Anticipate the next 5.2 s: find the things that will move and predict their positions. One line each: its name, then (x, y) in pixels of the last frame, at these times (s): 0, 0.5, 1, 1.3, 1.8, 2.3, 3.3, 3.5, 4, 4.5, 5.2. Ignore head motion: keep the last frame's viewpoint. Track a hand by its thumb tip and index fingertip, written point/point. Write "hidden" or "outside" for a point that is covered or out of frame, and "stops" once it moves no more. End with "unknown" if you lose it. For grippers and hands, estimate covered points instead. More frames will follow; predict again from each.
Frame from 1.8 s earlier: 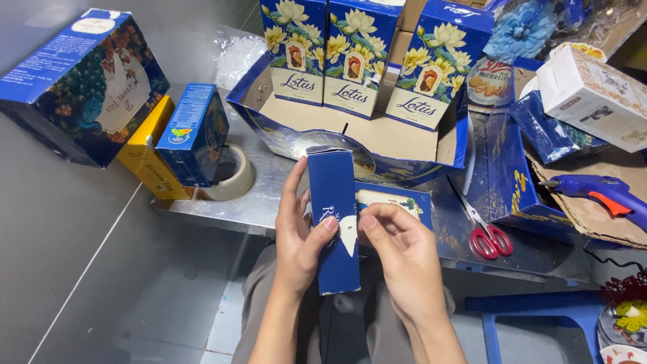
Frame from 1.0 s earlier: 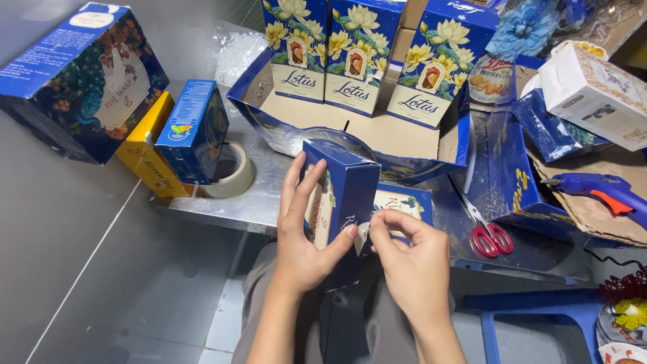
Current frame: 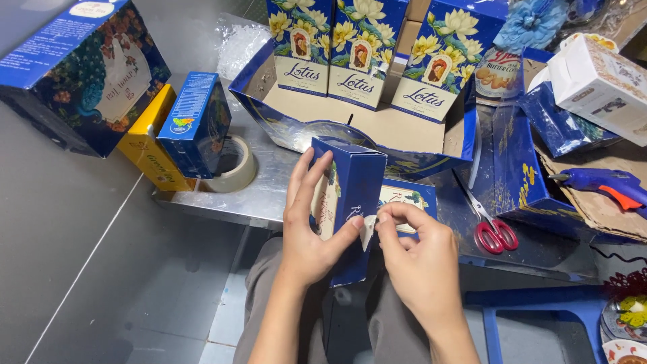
blue raisins box: (349, 209) (348, 207) (334, 212) (339, 215) (341, 215) (348, 222) (357, 226) (356, 223) (358, 223) (348, 218) (317, 209)
left hand: (359, 218)/(329, 156) (359, 222)/(332, 160) (315, 203)/(324, 164) (304, 202)/(349, 182) (308, 202)/(351, 183) (335, 214)/(342, 162) (351, 222)/(352, 159) (341, 213)/(354, 165) (336, 210)/(377, 193) (320, 206)/(358, 186) (304, 200)/(307, 158)
right hand: (384, 216)/(377, 218) (373, 220)/(371, 231) (378, 217)/(374, 225) (378, 237)/(393, 249) (373, 292)/(366, 293) (371, 221)/(370, 217) (393, 215)/(388, 212) (381, 218)/(378, 213) (367, 221)/(365, 211) (346, 231)/(341, 229) (336, 233)/(334, 238)

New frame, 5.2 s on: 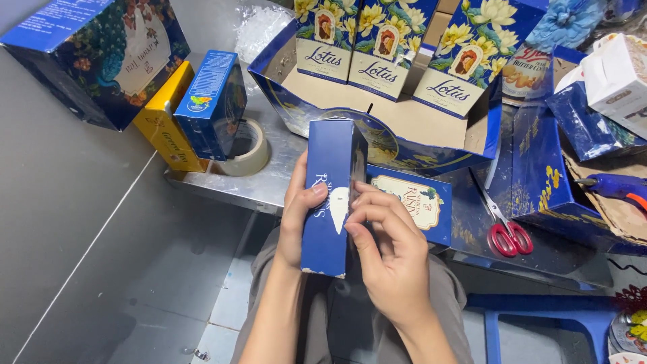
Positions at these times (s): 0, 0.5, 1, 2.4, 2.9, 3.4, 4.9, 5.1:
blue raisins box: (334, 196) (335, 192) (347, 192) (358, 196) (360, 198) (368, 190) (352, 193) (354, 197)
left hand: (322, 186)/(326, 143) (338, 190)/(304, 130) (358, 194)/(317, 135) (342, 183)/(349, 142) (362, 193)/(332, 135) (380, 209)/(348, 140) (364, 201)/(338, 138) (365, 200)/(339, 140)
right hand: (353, 220)/(350, 225) (366, 219)/(364, 207) (385, 208)/(376, 210) (461, 248)/(431, 271) (388, 223)/(387, 220) (392, 225)/(394, 237) (383, 225)/(376, 231) (382, 227)/(378, 231)

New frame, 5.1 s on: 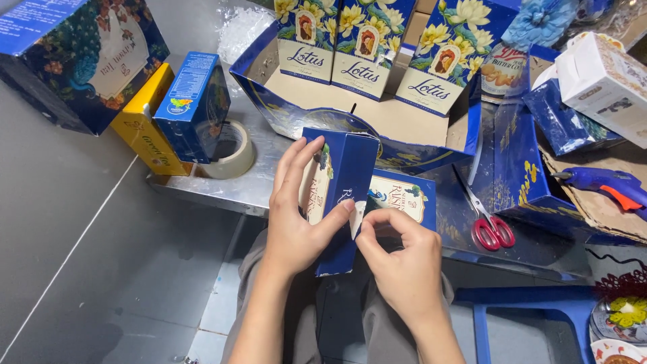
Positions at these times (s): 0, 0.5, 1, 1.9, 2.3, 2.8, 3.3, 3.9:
blue raisins box: (339, 198) (338, 203) (341, 205) (334, 204) (333, 206) (363, 210) (365, 195) (360, 209)
left hand: (349, 201)/(322, 142) (340, 199)/(318, 143) (347, 206)/(328, 149) (316, 194)/(332, 153) (327, 198)/(331, 151) (371, 219)/(356, 157) (377, 224)/(364, 164) (368, 216)/(349, 156)
right hand: (368, 227)/(364, 232) (362, 228)/(355, 232) (364, 231)/(363, 238) (394, 239)/(384, 257) (373, 245)/(374, 256) (388, 215)/(391, 220) (393, 218)/(387, 220) (392, 211)/(387, 208)

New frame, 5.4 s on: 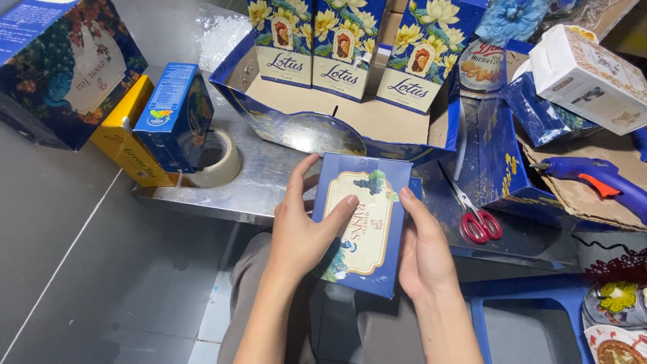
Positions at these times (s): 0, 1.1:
left hand: (353, 200)/(320, 156) (376, 223)/(353, 162)
right hand: (400, 192)/(381, 183) (406, 190)/(403, 182)

